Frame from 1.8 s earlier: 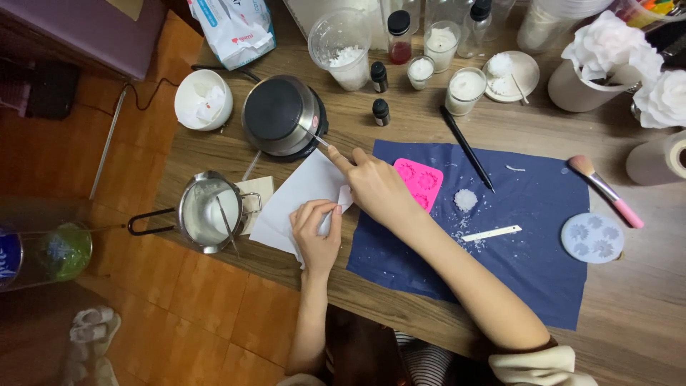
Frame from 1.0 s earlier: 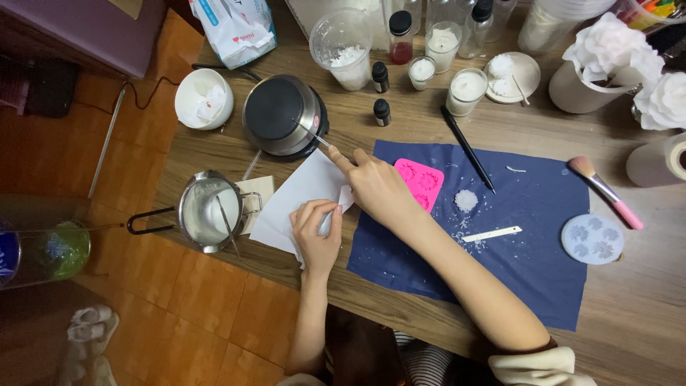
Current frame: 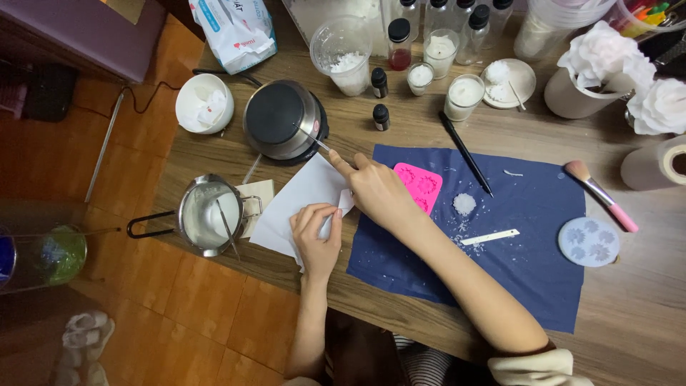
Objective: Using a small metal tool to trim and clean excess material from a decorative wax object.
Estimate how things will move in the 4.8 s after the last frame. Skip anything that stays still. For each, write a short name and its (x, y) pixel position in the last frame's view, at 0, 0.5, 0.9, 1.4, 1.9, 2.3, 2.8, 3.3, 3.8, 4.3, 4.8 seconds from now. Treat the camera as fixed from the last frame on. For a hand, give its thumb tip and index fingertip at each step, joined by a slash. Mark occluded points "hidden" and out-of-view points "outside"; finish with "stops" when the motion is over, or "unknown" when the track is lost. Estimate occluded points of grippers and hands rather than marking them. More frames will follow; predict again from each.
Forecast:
thin metal sculpting tool: (322, 145) (322, 145) (322, 145) (368, 188) (366, 189) (373, 140) (331, 141) (331, 145) stops
white tissue sheet: (298, 204) (297, 204) (298, 203) (307, 201) (305, 199) (302, 200) (303, 200) (303, 201) (304, 200) (309, 215) (309, 215)
left hand: (339, 209)/(339, 212) (331, 208)/(333, 207) (329, 208)/(330, 206) (319, 206)/(319, 204) (324, 209)/(324, 203) (322, 208)/(322, 204) (321, 208)/(321, 202) (323, 208)/(322, 203) (329, 210)/(322, 202) (422, 240)/(419, 226) (470, 218)/(464, 197)
right hand: (362, 186)/(334, 155) (361, 185)/(333, 155) (362, 182)/(332, 154) (418, 180)/(391, 179) (406, 180)/(398, 192) (412, 156)/(395, 146) (370, 161)/(360, 158) (372, 167)/(358, 162) (371, 172)/(356, 161) (367, 170)/(354, 165) (364, 175)/(352, 164)

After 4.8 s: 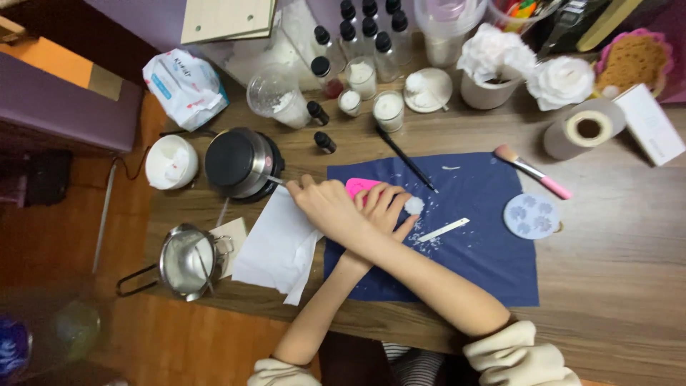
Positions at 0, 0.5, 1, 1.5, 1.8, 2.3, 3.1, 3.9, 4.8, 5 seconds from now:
thin metal sculpting tool: (275, 180) (275, 180) (274, 182) (273, 183) (270, 162) (494, 181) (434, 224) stops
small white wax flower: (414, 206) (406, 203) (389, 200) (390, 205) (391, 204) (393, 201) (396, 200) (400, 205) stops
left hand: (418, 217)/(408, 198) (405, 210)/(402, 187) (390, 203)/(392, 193) (395, 208)/(399, 195) (393, 211)/(391, 189) (406, 211)/(399, 185) (394, 208)/(395, 191) (398, 211)/(400, 200) (406, 214)/(406, 202) (407, 217)/(406, 202)
right hand: (312, 197)/(299, 190) (310, 198)/(299, 189) (311, 199)/(299, 192) (312, 200)/(298, 195) (312, 174)/(297, 176) (505, 196)/(502, 183) (458, 225)/(444, 223) (449, 222)/(447, 225) (456, 223)/(448, 225) (455, 222)/(448, 225)

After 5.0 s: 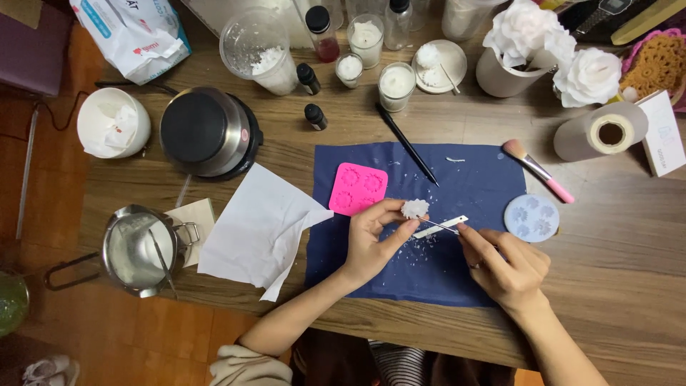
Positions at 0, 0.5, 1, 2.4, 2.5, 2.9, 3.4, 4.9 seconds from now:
left hand: (422, 222)/(419, 203) (420, 221)/(420, 205) (419, 222)/(419, 206) (419, 223)/(418, 211) (418, 223)/(419, 211) (418, 224)/(418, 210) (416, 225)/(417, 213) (419, 227)/(418, 218)

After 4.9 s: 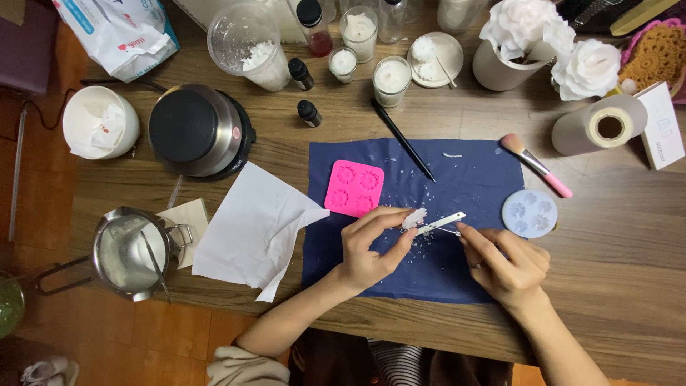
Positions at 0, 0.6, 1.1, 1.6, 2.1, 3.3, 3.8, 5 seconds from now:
thin metal sculpting tool: (450, 231) (451, 231) (450, 230) (447, 228) (446, 229) (475, 224) (463, 233) (445, 189)
small white wax flower: (414, 218) (414, 218) (415, 217) (416, 214) (416, 212) (402, 201) (415, 209) (395, 239)
left hand: (416, 225)/(415, 216) (415, 227)/(414, 218) (418, 229)/(413, 220) (414, 223)/(417, 216) (415, 222)/(417, 208) (394, 204)/(405, 199) (409, 211)/(413, 203) (416, 233)/(422, 228)
right hand: (472, 230)/(462, 230) (473, 229)/(462, 230) (470, 233)/(461, 232) (465, 235)/(458, 232) (461, 236)/(453, 231) (485, 228)/(475, 228) (454, 233)/(473, 240) (449, 206)/(444, 188)

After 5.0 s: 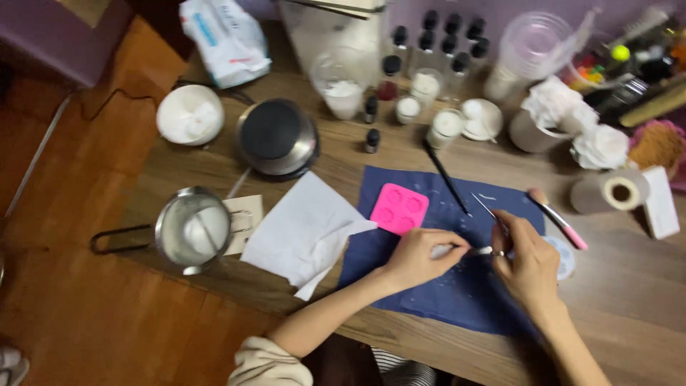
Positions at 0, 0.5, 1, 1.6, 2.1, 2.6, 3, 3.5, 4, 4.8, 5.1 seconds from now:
thin metal sculpting tool: (493, 216) (315, 138) stops
small white wax flower: (442, 251) hidden hidden hidden (463, 234) (460, 221) stops
left hand: (463, 248)/(469, 245) (472, 226)/(460, 218) (462, 235)/(453, 222) (465, 249)/(459, 224) (474, 253)/(466, 218) (469, 237)/(457, 209) stops
right hand: (494, 231)/(493, 214) (337, 161)/(321, 144) (344, 159)/(321, 139) (345, 160)/(321, 138) (343, 163)/(320, 138) (348, 165)/(320, 139) stops

